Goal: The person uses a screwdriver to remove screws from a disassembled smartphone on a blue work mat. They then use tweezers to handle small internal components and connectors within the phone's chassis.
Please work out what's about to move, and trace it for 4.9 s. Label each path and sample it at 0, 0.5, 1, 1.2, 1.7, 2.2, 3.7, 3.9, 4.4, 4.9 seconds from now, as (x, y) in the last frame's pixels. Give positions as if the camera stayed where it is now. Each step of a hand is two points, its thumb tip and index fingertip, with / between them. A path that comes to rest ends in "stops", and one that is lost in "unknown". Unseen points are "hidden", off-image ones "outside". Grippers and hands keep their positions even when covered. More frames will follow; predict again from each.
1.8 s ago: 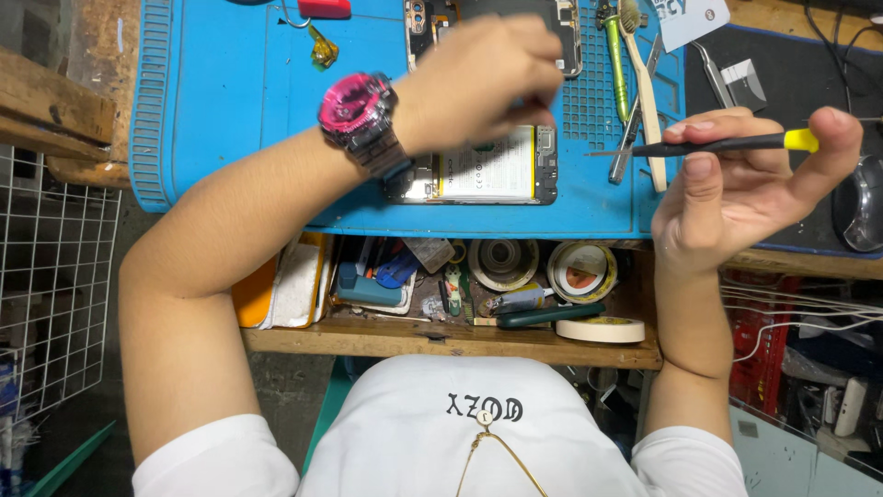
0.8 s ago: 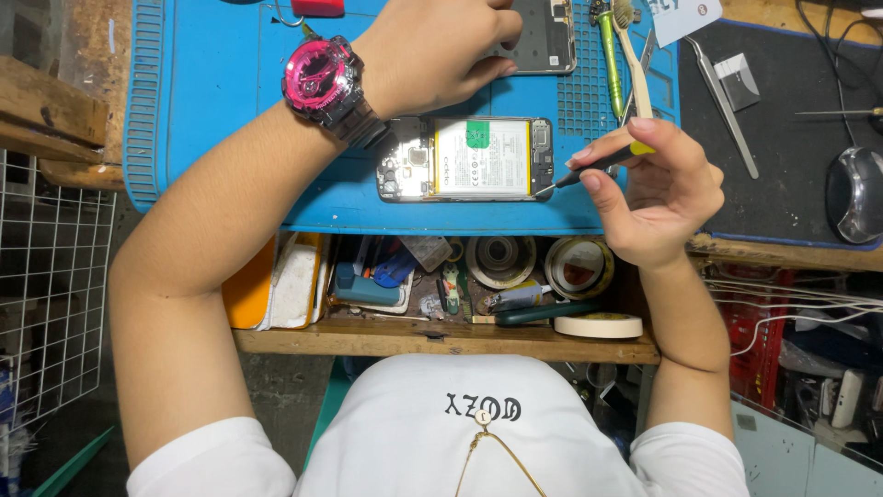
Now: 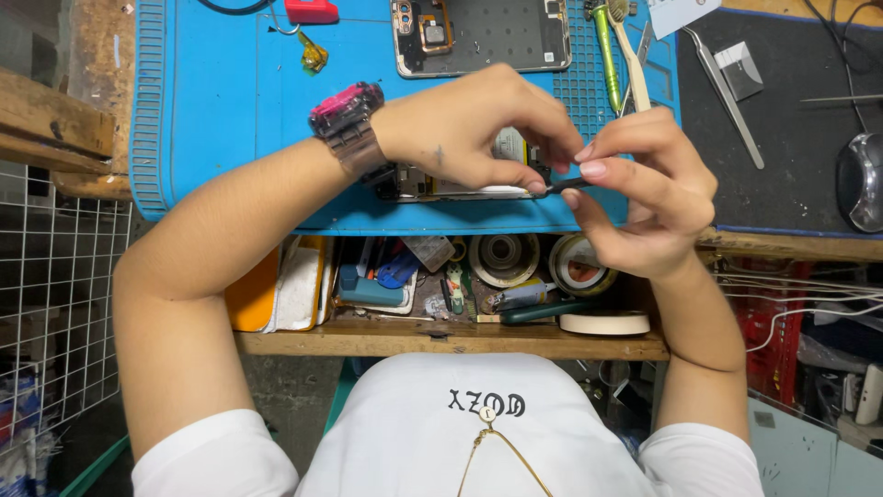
black screwdriver with yellow cap: (573, 184) (566, 185) (587, 164) hidden hidden hidden hidden hidden hidden (547, 158)
left hand: (538, 192)/(578, 161) (555, 213)/(548, 179) (570, 204)/(555, 165) (559, 194)/(584, 177) (567, 198)/(544, 176) (575, 201)/(548, 168) (466, 221)/(493, 119) (472, 218)/(498, 118) (514, 201)/(605, 104) (557, 178)/(585, 168)
right hand: (568, 184)/(589, 160) (571, 191)/(574, 165) (561, 168)/(584, 155) (556, 173)/(574, 165) (555, 170)/(576, 157) (561, 171)/(575, 167) (598, 226)/(601, 200) (605, 213)/(592, 192) (594, 203)/(572, 188) (584, 203)/(585, 185)

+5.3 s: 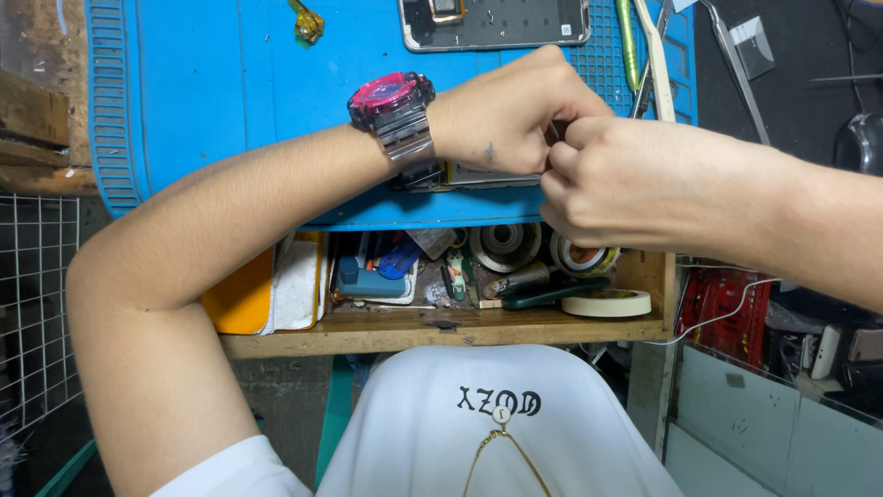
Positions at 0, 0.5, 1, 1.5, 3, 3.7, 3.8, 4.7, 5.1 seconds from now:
opened smartphone with exposed battery: (480, 157) (482, 154) (488, 152) (490, 151) (480, 135) (480, 133) (479, 134) (489, 153) (483, 129)
left hand: (544, 143)/(589, 147) (561, 160)/(588, 161) (575, 177)/(596, 165) (578, 159)/(594, 167) (584, 155)/(596, 146) (609, 177)/(580, 143) (608, 174)/(580, 151) (582, 159)/(584, 157) (576, 153)/(588, 148)
right hand: (608, 192)/(609, 170) (618, 155)/(624, 140) (651, 178)/(670, 183) (653, 185)/(642, 169) (649, 160)/(641, 139) (650, 175)/(636, 154) (650, 180)/(628, 157) (652, 178)/(594, 151) (640, 186)/(602, 158)

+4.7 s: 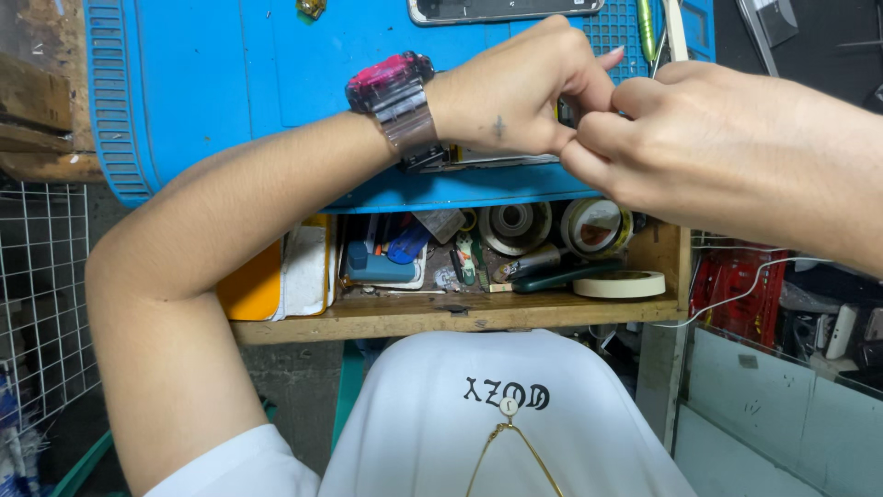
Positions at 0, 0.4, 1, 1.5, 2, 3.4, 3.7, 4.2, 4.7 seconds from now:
black screwdriver with yellow cap: hidden hidden (645, 86) (714, 85) (747, 49) (524, 101) (511, 104) (489, 115) (487, 95)
opened smartphone with exposed battery: (488, 134) (483, 108) (500, 127) (498, 127) (498, 127) (483, 135) (482, 134) (477, 146) (485, 139)
left hand: (586, 139)/(589, 136) (580, 132)/(592, 126) (584, 129)/(615, 84) (600, 70)/(604, 57) (588, 39)/(578, 36) (431, 197)/(431, 82) (429, 199)/(432, 82) (456, 132)/(494, 72) (479, 126)/(474, 51)
right hand: (660, 158)/(599, 130) (647, 166)/(608, 138) (719, 104)/(685, 93) (713, 99)/(734, 87) (769, 52)/(764, 48) (496, 114)/(557, 42) (488, 120)/(535, 51) (461, 138)/(485, 89) (470, 110)/(469, 68)

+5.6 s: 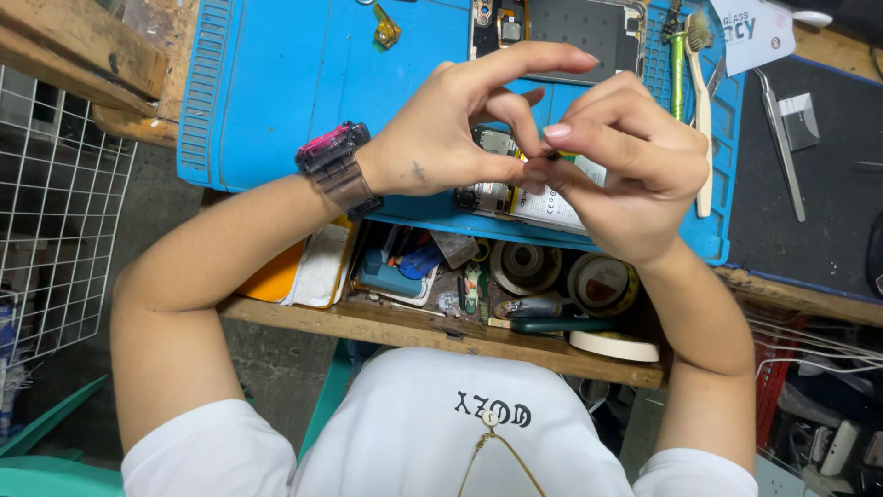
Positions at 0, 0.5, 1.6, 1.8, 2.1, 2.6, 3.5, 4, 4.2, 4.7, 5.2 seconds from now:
black screwdriver with yellow cap: (555, 155) (537, 163) (542, 156) (552, 146) (549, 151) (601, 139) (667, 101) (609, 80) (571, 87) stops
left hand: (534, 181)/(589, 64) (525, 177)/(567, 77) (529, 190)/(584, 74) (520, 185)/(573, 99) (514, 171)/(571, 102) (512, 182)/(576, 80) (553, 52)/(556, 47) (532, 70)/(562, 35) (507, 156)/(514, 86) (479, 234)/(477, 166) (469, 232)/(491, 188)
right hand: (529, 163)/(552, 127) (518, 177)/(539, 133) (532, 167)/(550, 124) (532, 157)/(551, 117) (537, 167)/(557, 118) (585, 141)/(648, 94) (651, 100)/(743, 34) (597, 80)/(647, 33) (562, 83)/(605, 32) (566, 85)/(609, 34) (570, 84)/(614, 36)

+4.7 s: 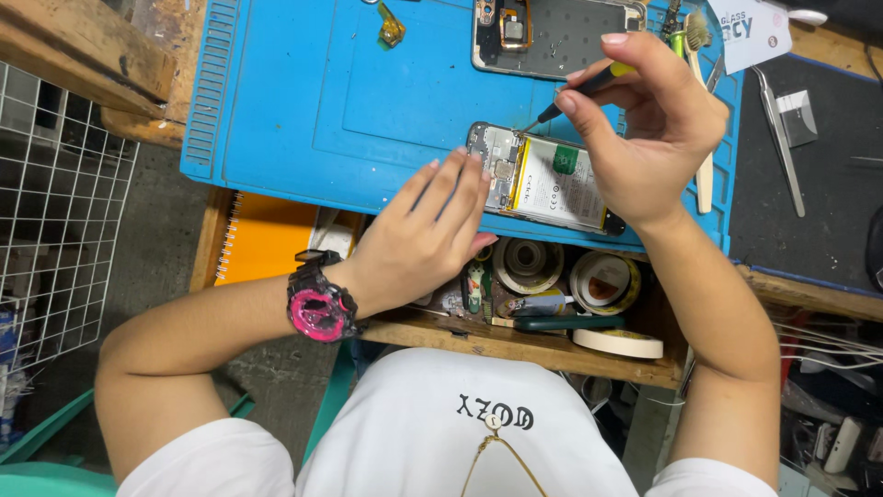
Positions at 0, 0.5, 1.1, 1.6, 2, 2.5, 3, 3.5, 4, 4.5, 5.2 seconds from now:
black screwdriver with yellow cap: (577, 95) (578, 97) (574, 102) (560, 94) (558, 101) (560, 89) (564, 92) (563, 90) (557, 97) (558, 100) (552, 103)
opened smartphone with exposed battery: (546, 178) (546, 178) (542, 179) (545, 180) (544, 180) (547, 179) (550, 180) (550, 183) (552, 185) (556, 188) (559, 192)
left hand: (481, 240)/(478, 172) (471, 238)/(492, 194) (475, 230)/(499, 190) (475, 229)/(496, 190) (478, 223)/(493, 189) (478, 223)/(496, 190) stops
right hand: (566, 90)/(610, 40) (571, 90)/(615, 42) (563, 90)/(606, 47) (551, 99)/(568, 57) (547, 109)/(574, 64) (556, 102)/(575, 50) (550, 95)/(575, 60) (530, 106)/(566, 45) (529, 106)/(560, 37) (524, 115)/(566, 40) (536, 131)/(558, 56)

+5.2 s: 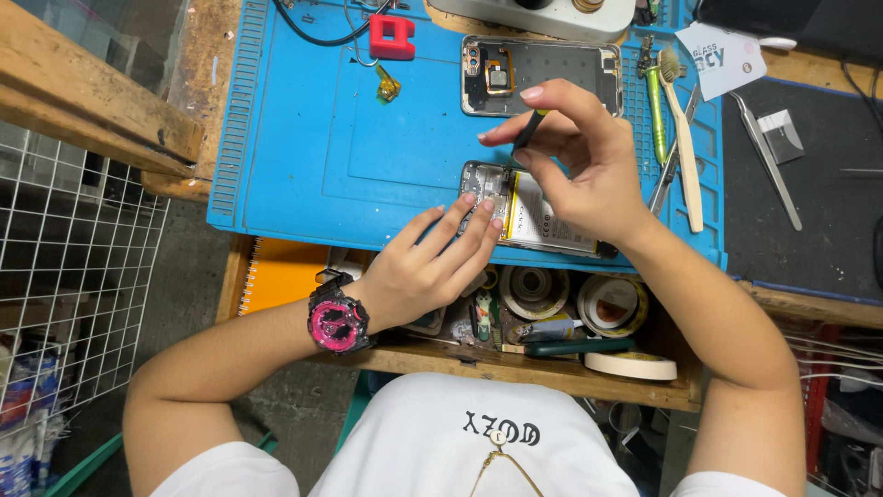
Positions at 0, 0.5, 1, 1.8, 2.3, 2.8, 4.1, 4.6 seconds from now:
black screwdriver with yellow cap: (526, 134) (534, 121) (539, 118) (541, 110) (536, 120) (534, 122) (515, 151) (507, 159)
right hand: (516, 160)/(524, 95) (522, 150)/(542, 70) (527, 140)/(555, 71) (527, 133)/(540, 83) (519, 141)/(527, 116) (516, 146)/(553, 86) (511, 169)/(519, 155) (507, 169)/(516, 147)

